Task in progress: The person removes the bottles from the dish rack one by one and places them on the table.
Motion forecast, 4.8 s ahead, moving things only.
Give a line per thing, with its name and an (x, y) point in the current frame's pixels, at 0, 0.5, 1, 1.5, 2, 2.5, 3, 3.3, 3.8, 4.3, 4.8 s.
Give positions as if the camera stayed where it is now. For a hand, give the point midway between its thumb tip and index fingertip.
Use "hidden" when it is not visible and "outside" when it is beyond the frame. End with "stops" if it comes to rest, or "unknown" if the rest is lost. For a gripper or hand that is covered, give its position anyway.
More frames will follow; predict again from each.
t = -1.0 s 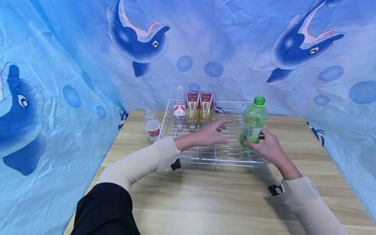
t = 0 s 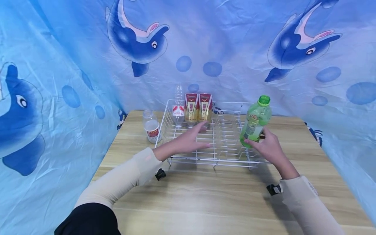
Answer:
green plastic bottle: (256, 121) (259, 120) (263, 119) (264, 119) (265, 120) (269, 117) (275, 113) (278, 111) (285, 110) stops
left hand: (208, 132) (197, 133) (183, 136) (169, 139) (164, 141) (162, 141) stops
right hand: (248, 134) (251, 134) (255, 132) (255, 132) (257, 131) (259, 129) (265, 124) (268, 122) (274, 120) stops

